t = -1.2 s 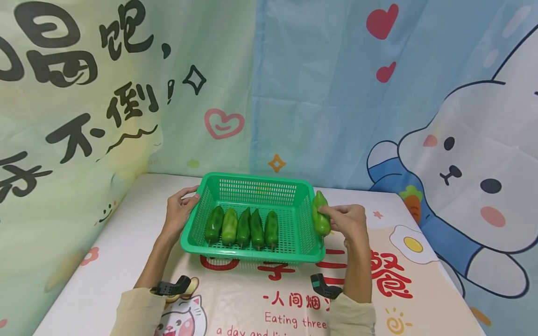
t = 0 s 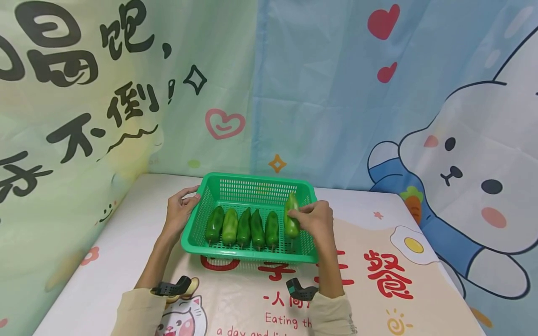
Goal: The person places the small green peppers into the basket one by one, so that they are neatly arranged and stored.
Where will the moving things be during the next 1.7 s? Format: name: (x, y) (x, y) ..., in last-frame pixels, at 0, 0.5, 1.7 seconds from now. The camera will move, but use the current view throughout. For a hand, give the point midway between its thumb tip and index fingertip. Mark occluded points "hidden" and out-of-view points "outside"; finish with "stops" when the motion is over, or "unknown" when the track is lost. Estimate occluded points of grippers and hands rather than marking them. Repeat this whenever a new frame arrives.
small light green pepper: (291, 217) (288, 218) (285, 230)
right hand: (300, 211) (296, 217) (292, 219)

